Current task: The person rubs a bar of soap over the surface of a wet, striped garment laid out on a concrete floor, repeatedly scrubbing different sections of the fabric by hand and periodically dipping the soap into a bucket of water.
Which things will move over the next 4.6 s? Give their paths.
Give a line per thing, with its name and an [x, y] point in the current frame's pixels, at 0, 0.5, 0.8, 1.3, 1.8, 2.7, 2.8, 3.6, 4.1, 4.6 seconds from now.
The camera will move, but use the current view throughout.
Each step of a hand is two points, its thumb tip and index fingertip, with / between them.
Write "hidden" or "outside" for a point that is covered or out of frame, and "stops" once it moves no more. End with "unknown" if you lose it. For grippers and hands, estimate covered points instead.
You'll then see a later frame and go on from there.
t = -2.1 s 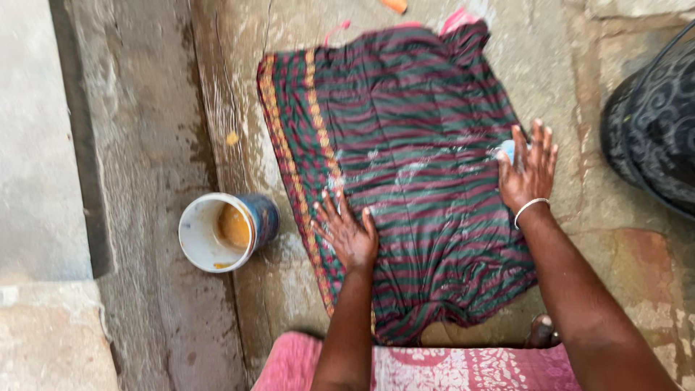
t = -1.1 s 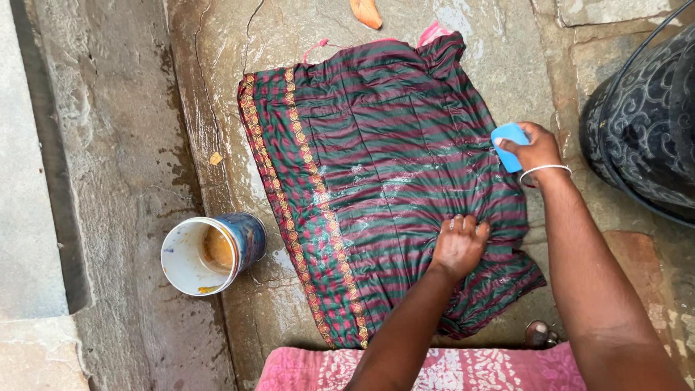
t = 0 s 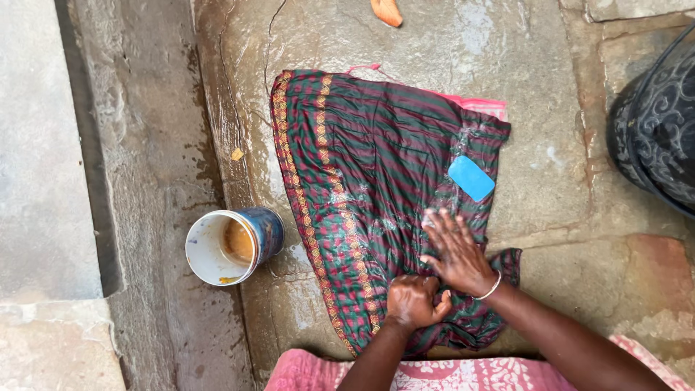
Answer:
green and maroon striped garment: [389, 201] [394, 199] [391, 201] [395, 198] [399, 200] [395, 203] [397, 201] [394, 202] [399, 199] [397, 222]
blue soap bar: [471, 178] [471, 178] [469, 188] [464, 203] [398, 239] [416, 225] [423, 220] [478, 177] [516, 193] [452, 233]
left hand: [448, 290]/[431, 294] [447, 286]/[433, 289] [444, 285]/[430, 289] [447, 286]/[431, 291] [450, 289]/[436, 289] [448, 288]/[436, 284] [447, 287]/[435, 285] [454, 279]/[438, 278] [468, 231]/[475, 200] [460, 300]/[440, 281]
right hand: [430, 225]/[435, 192] [422, 241]/[426, 205] [451, 167]/[451, 139] [467, 199]/[468, 179] [411, 247]/[402, 221] [411, 228]/[412, 191] [411, 224]/[410, 191] [478, 174]/[493, 144] [524, 198]/[526, 165] [449, 224]/[450, 192]

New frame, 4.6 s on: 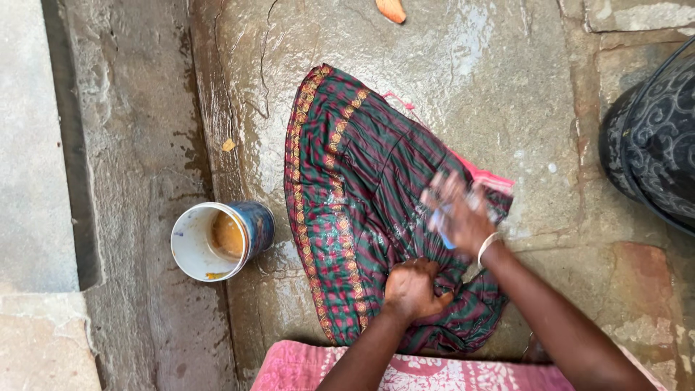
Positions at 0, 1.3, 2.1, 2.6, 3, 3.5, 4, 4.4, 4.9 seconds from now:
green and maroon striped garment: [389, 217] [384, 212] [393, 213] [395, 217] [393, 219] [387, 217] [416, 214] stops
blue soap bar: [447, 226] [430, 211] [425, 185] [469, 178] [535, 194] [448, 175] [550, 135] [435, 175] [406, 200]
left hand: [450, 294]/[430, 275] [442, 301]/[433, 273] [382, 262]/[361, 233] [376, 262]/[358, 261] [398, 258]/[392, 235] [403, 260]/[403, 246] [422, 281]/[420, 251] [430, 296]/[434, 272] [396, 257]/[389, 260]
right hand: [440, 220]/[441, 188] [417, 225]/[419, 197] [442, 178]/[440, 174] [459, 187]/[463, 169] [523, 191]/[528, 187] [463, 170]/[459, 161] [536, 132]/[543, 123] [443, 182]/[449, 178] [412, 206]/[419, 172]

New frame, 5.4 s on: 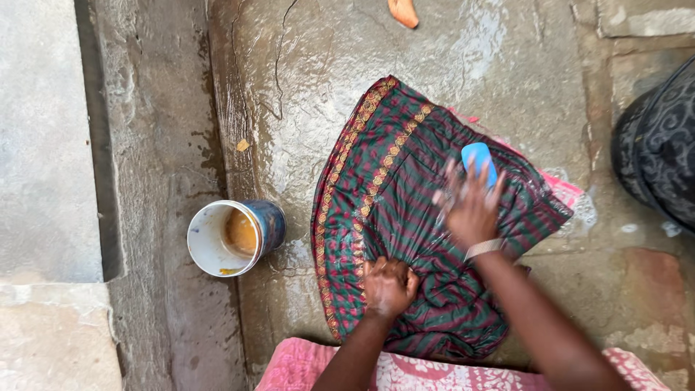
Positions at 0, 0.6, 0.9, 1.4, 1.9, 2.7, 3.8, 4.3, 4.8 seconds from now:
blue soap bar: [479, 164] [501, 144] [500, 140] [431, 194] [461, 167] [470, 173] [492, 151] [469, 177] [446, 203]
left hand: [410, 271]/[404, 274] [411, 272]/[405, 276] [411, 271]/[405, 273] [412, 272]/[404, 273] [415, 271]/[408, 273] [398, 273]/[369, 246] stops
right hand: [443, 192]/[456, 162] [467, 168]/[479, 138] [499, 148]/[501, 129] [430, 203]/[435, 176] [438, 178]/[437, 151] [439, 209]/[454, 177] [487, 159]/[492, 133] [397, 243]/[387, 218] [397, 235]/[393, 205]

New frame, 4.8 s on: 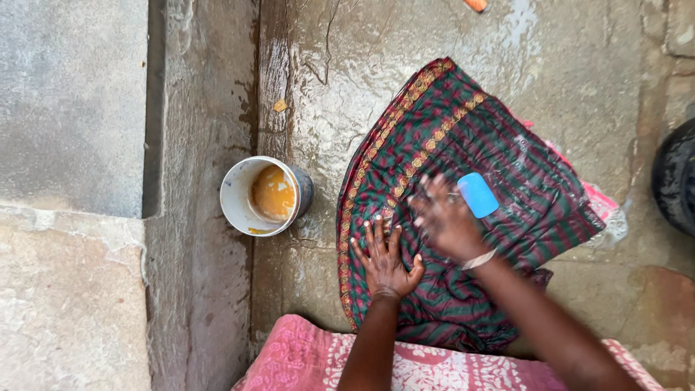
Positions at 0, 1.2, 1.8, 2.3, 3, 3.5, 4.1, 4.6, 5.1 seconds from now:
green and maroon striped garment: [460, 209] [460, 209] [460, 209] [460, 209] [468, 208] [477, 221] [469, 224] [467, 234] [473, 234]
blue soap bar: [478, 194] [478, 194] [558, 156] [466, 165] [488, 151] [542, 191] [553, 210] [533, 222] [418, 215]
left hand: [416, 257]/[395, 226] [411, 256]/[394, 227] [413, 257]/[395, 227] [415, 256]/[398, 225] [441, 266]/[423, 233] [446, 263]/[431, 236] [377, 266]/[376, 251] [473, 306]/[470, 276] [415, 267]/[371, 232]
right hand: [422, 218]/[422, 189] [443, 189]/[454, 158] [543, 156]/[551, 139] [455, 176]/[463, 147] [470, 154]/[487, 144] [533, 186]/[552, 183] [546, 203]/[562, 202] [548, 195]/[557, 203] [427, 213]/[417, 204]

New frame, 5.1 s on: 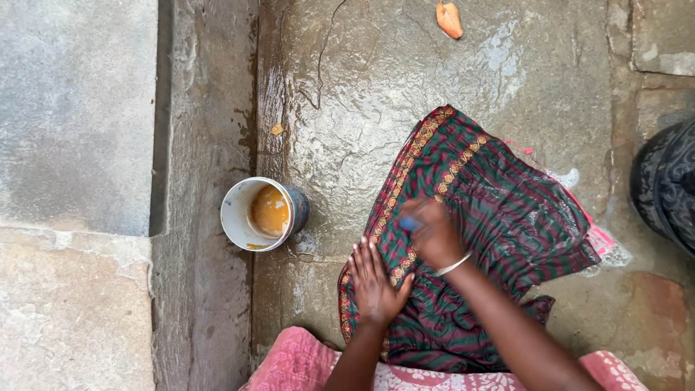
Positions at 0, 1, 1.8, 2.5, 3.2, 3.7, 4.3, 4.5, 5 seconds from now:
blue soap bar: [410, 223] [440, 195] [434, 179] [396, 241] [496, 179] [502, 176] [500, 186] [498, 180] [463, 177]
right hand: [419, 220]/[409, 212] [429, 204]/[448, 177] [419, 193]/[434, 162] [397, 241]/[404, 209] [454, 180]/[465, 152] [453, 197]/[470, 171] [436, 212]/[447, 186] [479, 185]/[490, 163] [457, 191]/[451, 180]

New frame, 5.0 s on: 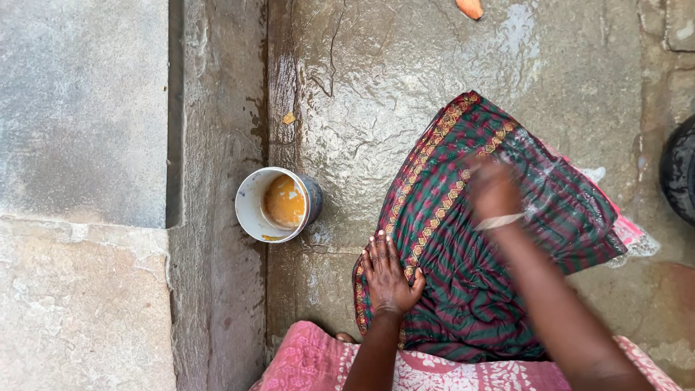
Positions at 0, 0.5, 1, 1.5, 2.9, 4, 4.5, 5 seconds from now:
blue soap bar: [487, 164] [450, 161] [454, 160] [492, 115] [471, 236] [464, 219] [585, 227] [599, 241]
left hand: [417, 269]/[384, 236] [414, 267]/[381, 233] [413, 269]/[379, 236] [414, 268]/[381, 236] [414, 266]/[382, 235] [412, 267]/[383, 235] [411, 268]/[382, 237] [439, 185]/[405, 153]
right hand: [479, 180]/[472, 168] [436, 171]/[460, 141] [446, 169]/[461, 142] [480, 123]/[491, 98] [482, 232]/[510, 206] [443, 246]/[452, 215] [562, 231]/[584, 211] [574, 229]/[619, 235]

